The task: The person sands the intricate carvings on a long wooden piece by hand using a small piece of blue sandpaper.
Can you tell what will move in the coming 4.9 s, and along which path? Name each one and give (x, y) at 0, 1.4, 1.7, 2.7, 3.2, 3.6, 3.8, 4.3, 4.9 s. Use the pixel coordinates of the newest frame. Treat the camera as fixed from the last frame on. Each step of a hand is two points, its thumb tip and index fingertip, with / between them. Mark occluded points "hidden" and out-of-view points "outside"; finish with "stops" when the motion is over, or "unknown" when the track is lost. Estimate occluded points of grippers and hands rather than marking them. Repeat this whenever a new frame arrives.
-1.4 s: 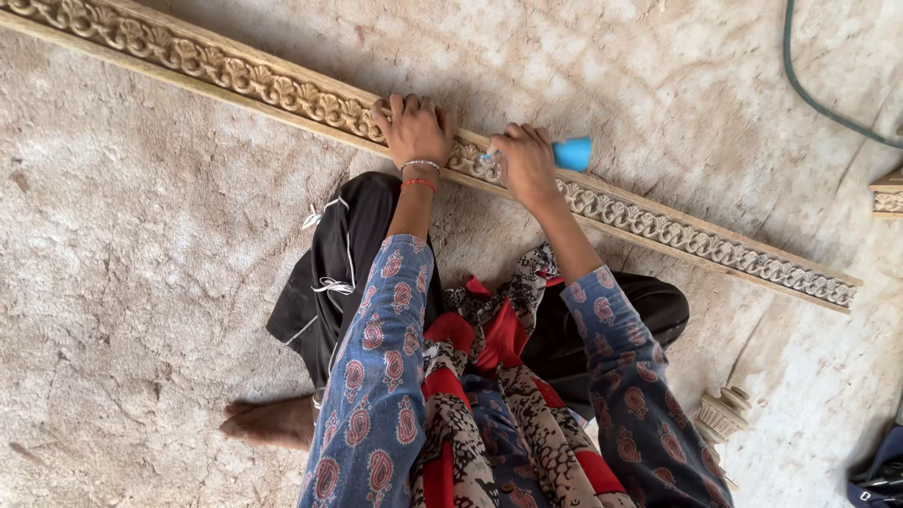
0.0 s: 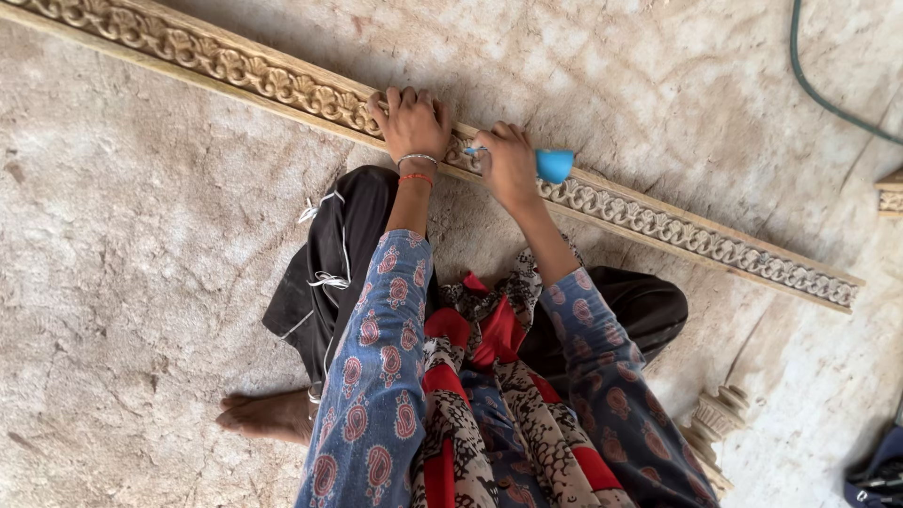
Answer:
blue sandpaper: (550, 165) (551, 177) (534, 168) (545, 194) (546, 169) (547, 171) (547, 166) (553, 173) (544, 153)
right hand: (482, 154)/(482, 149) (488, 161)/(480, 153) (468, 152)/(462, 148) (477, 160)/(473, 151) (491, 161)/(475, 161) (480, 157)/(472, 156) (480, 156)/(475, 155) (488, 162)/(477, 155) (472, 156)/(470, 156)

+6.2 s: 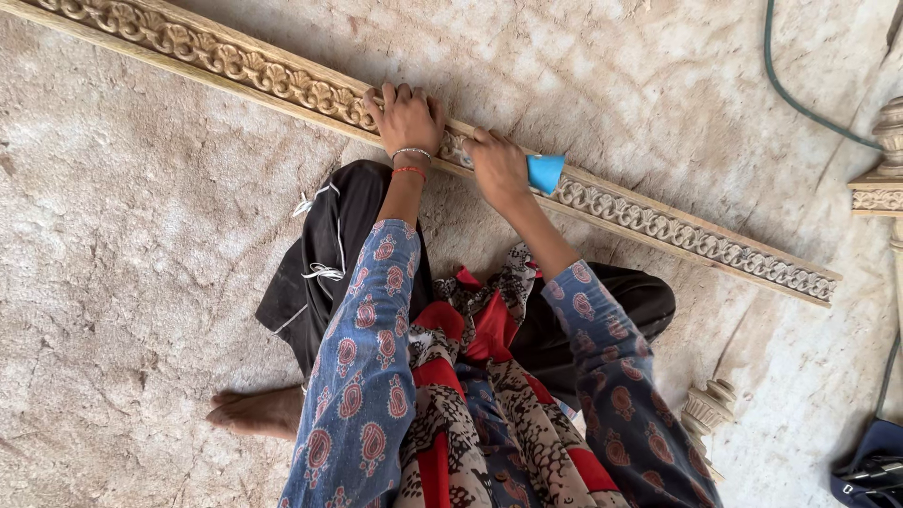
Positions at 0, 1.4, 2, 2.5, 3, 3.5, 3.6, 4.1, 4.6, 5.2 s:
blue sandpaper: (542, 172) (542, 194) (540, 183) (531, 188) (531, 197) (523, 162) (526, 165) (532, 185) (528, 179) (544, 190)
right hand: (484, 157)/(470, 151) (479, 167)/(471, 159) (482, 165)/(472, 157) (470, 162)/(463, 158) (466, 158)/(461, 147) (468, 159)/(467, 161) (470, 163)/(467, 163) (471, 173)/(460, 167) (465, 168)/(460, 166) (476, 168)/(469, 167)

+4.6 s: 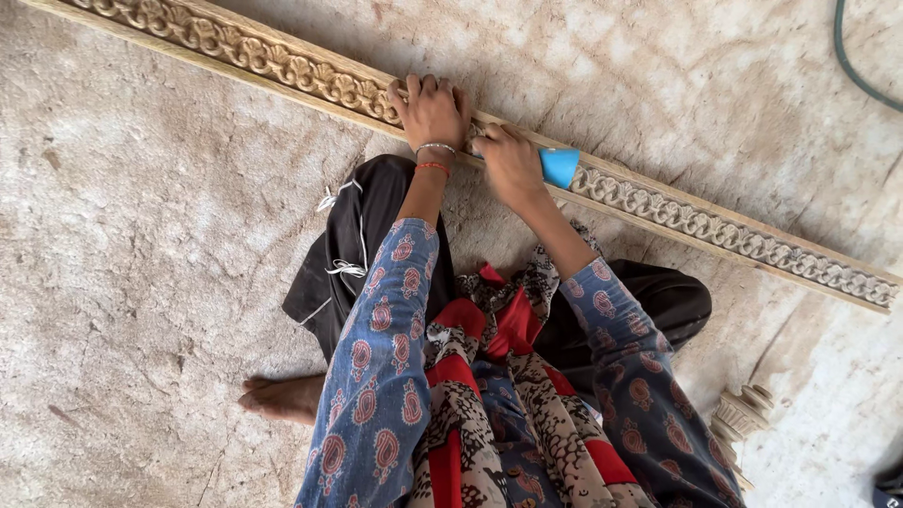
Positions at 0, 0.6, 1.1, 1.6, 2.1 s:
blue sandpaper: (556, 167) (572, 179) (566, 161) (558, 198) (554, 174)
right hand: (490, 155)/(484, 153) (501, 155)/(494, 154) (489, 150)/(486, 147) (496, 152)/(493, 148) (494, 137)/(489, 133)

